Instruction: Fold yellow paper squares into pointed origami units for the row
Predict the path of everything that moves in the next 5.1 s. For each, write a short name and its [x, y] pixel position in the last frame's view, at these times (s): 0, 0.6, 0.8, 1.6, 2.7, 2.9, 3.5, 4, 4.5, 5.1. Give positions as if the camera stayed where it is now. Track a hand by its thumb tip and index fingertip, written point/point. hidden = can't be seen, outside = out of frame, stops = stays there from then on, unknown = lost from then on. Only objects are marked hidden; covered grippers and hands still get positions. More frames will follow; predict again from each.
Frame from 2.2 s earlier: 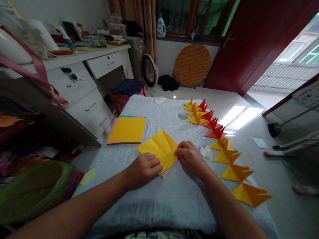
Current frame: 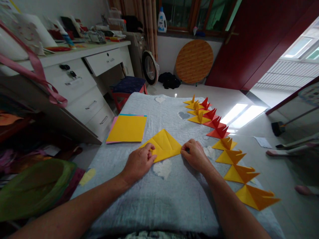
left hand: [154, 155]/[154, 151] [154, 155]/[154, 149] [155, 155]/[158, 154] [167, 181]/[166, 158] [170, 184]/[172, 159] [170, 184]/[172, 159] [168, 182]/[171, 159] [167, 183]/[168, 160] [157, 184]/[158, 167] [151, 179]/[153, 169]
right hand: [183, 150]/[182, 153] [183, 150]/[182, 153] [183, 150]/[182, 153] [183, 150]/[182, 153] [184, 150]/[183, 152] [184, 150]/[183, 152] [190, 146]/[186, 145] [171, 154]/[170, 154] [168, 155]/[170, 141] [190, 147]/[189, 132]

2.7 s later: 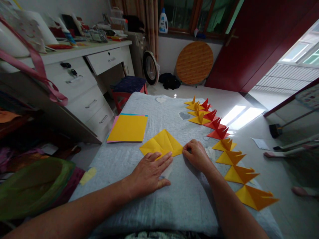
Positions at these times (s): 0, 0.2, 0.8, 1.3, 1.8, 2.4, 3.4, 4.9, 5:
left hand: [171, 184]/[173, 159] [170, 183]/[173, 159] [169, 181]/[172, 159] [168, 182]/[169, 160] [158, 184]/[158, 167] [152, 178]/[154, 169] [144, 160]/[155, 151] [158, 169]/[158, 173] [158, 168]/[158, 171]
right hand: [184, 150]/[183, 153] [185, 150]/[184, 152] [191, 147]/[187, 145] [172, 154]/[171, 154] [169, 155]/[171, 141] [191, 148]/[190, 133] [184, 153]/[181, 155] [185, 154]/[177, 153] [184, 154]/[178, 154]

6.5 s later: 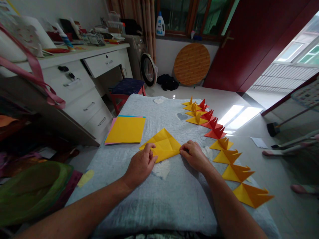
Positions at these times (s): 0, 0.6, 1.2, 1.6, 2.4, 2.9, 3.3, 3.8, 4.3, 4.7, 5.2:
left hand: [154, 156]/[156, 150] [155, 157]/[158, 157] [154, 156]/[159, 153] [154, 156]/[158, 154] [154, 158]/[157, 156] [163, 169]/[163, 156] [166, 179]/[165, 158] [167, 181]/[168, 159] stops
right hand: [181, 150]/[180, 153] [181, 150]/[181, 153] [182, 150]/[181, 153] [182, 150]/[181, 153] [182, 150]/[182, 153] [182, 150]/[182, 153] [182, 149]/[182, 153] [182, 150]/[182, 153] [186, 149]/[186, 152] [190, 148]/[187, 151] [186, 150]/[187, 152]

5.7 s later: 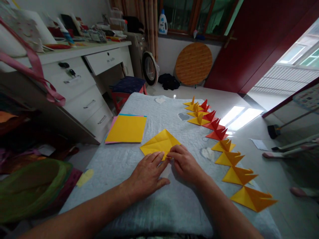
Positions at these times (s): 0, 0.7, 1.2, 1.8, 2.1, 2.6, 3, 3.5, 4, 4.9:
creased yellow paper square: [161, 145] [162, 146] [162, 147] [162, 147] [163, 146] [168, 146] [167, 148] [167, 148] [166, 148] [166, 146]
left hand: [168, 181]/[169, 160] [162, 181]/[163, 163] [152, 184]/[155, 168] [148, 170]/[152, 160] [154, 167]/[160, 142] [148, 154]/[158, 149] [156, 158]/[158, 159] [164, 168]/[163, 169] [166, 171]/[163, 174] [160, 157]/[156, 162]
right hand: [175, 160]/[167, 160] [180, 162]/[179, 163] [187, 160]/[185, 159] [189, 157]/[184, 148] [177, 155]/[170, 149] [189, 151]/[186, 151] [185, 156]/[178, 149] [183, 156]/[178, 159] [186, 156]/[181, 157] [183, 156]/[180, 158]

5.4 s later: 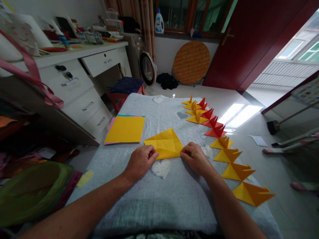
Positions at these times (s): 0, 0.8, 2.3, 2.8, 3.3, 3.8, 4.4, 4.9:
left hand: [157, 153]/[153, 158] [156, 151]/[153, 156] [157, 153]/[160, 154] [168, 177]/[167, 155] [168, 179]/[170, 156] [169, 184]/[172, 160] [168, 183]/[172, 159] [171, 182]/[173, 159]

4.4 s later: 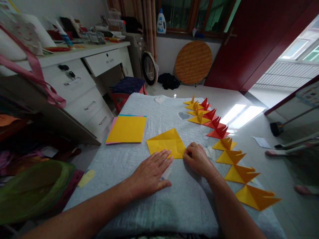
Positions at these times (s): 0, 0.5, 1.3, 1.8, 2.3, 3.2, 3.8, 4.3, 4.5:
left hand: [169, 184]/[174, 160] [172, 184]/[174, 160] [170, 180]/[173, 159] [172, 184]/[175, 160] [171, 185]/[175, 161] [172, 187]/[179, 163] [175, 188]/[180, 162] unknown
right hand: [186, 153]/[186, 158] [187, 153]/[187, 157] [171, 181]/[170, 159] [172, 182]/[174, 158] [186, 170]/[186, 152] [188, 155]/[186, 157] [187, 154]/[187, 158] [187, 152]/[186, 157] [186, 155]/[186, 158]

